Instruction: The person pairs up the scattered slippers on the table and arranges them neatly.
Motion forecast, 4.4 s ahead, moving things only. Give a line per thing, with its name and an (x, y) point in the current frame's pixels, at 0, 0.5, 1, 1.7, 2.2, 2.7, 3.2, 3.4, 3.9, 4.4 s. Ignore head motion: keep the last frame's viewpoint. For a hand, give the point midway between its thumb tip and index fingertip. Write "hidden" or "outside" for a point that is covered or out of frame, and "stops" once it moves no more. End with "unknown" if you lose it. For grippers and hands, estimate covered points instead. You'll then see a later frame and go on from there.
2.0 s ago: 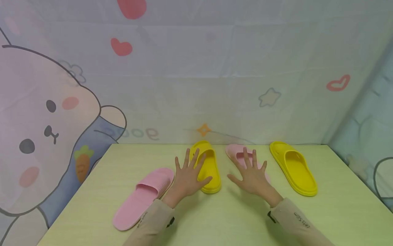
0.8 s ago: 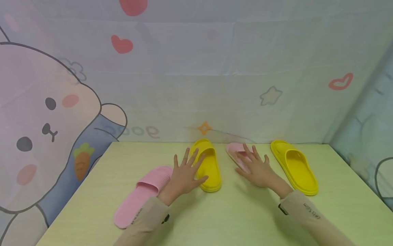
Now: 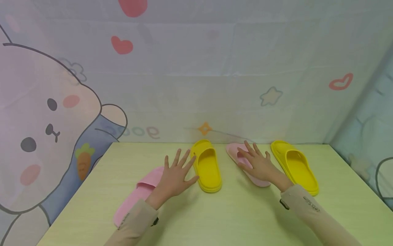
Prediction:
pink slipper: (145, 195) (145, 195) (145, 195) (145, 195) (145, 195) (146, 196) (148, 197) (148, 198) (151, 200) (151, 201)
pink slipper: (248, 164) (248, 164) (248, 164) (248, 164) (248, 164) (250, 166) (251, 172) (252, 175) (254, 181) (254, 182)
right hand: (235, 154) (235, 152) (236, 150) (235, 150) (235, 152) (235, 155) (236, 160) (236, 162) (237, 165) (237, 162)

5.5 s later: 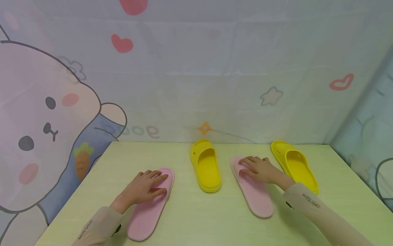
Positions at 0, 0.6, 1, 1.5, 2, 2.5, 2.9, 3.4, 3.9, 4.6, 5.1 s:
pink slipper: (252, 186) (252, 188) (251, 190) (247, 194) (241, 194) (230, 195) (220, 198) (206, 198) (194, 200) (186, 201) (182, 201)
right hand: (236, 165) (238, 167) (238, 168) (237, 169) (232, 169) (222, 170) (212, 172) (197, 173) (185, 175) (177, 176) (175, 177)

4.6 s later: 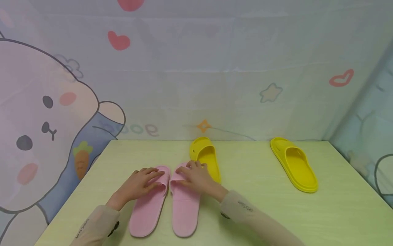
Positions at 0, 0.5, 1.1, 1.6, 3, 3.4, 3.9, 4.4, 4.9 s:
pink slipper: (150, 200) (150, 199) (151, 199) (151, 199) (151, 199) (152, 198) (151, 196) (151, 188) (151, 180)
pink slipper: (185, 199) (182, 199) (182, 199) (182, 199) (183, 199) (183, 198) (182, 196) (180, 187) (178, 180)
left hand: (163, 175) (162, 174) (160, 176) (156, 186) (153, 217) (152, 219) (152, 216) (152, 206) (151, 196)
right hand: (176, 174) (174, 175) (180, 179) (182, 190) (177, 221) (177, 222) (177, 218) (176, 207) (173, 198)

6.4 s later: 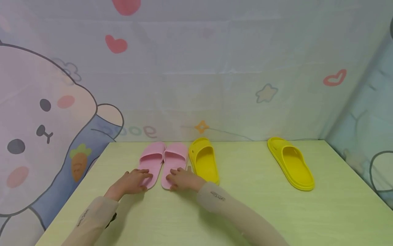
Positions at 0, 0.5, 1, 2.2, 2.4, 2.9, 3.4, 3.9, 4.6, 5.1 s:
left hand: (151, 179) (151, 178) (151, 178) (168, 180) (173, 181) (188, 182) (201, 183) (208, 184) stops
right hand: (169, 180) (169, 178) (170, 183) (192, 181) (197, 181) (215, 179) (235, 178) (257, 173) (285, 177) (290, 180)

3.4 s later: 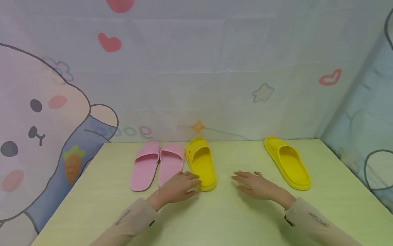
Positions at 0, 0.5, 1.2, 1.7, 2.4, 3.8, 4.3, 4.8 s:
yellow slipper: (288, 163) (288, 163) (288, 163) (288, 163) (287, 163) (270, 164) (257, 165) (248, 165)
left hand: (198, 184) (205, 185) (205, 186) (206, 184) (205, 184) (202, 186) (201, 187) (198, 188)
right hand: (232, 178) (254, 173) (282, 176) (287, 179) (288, 179) (270, 181) (257, 180) (247, 181)

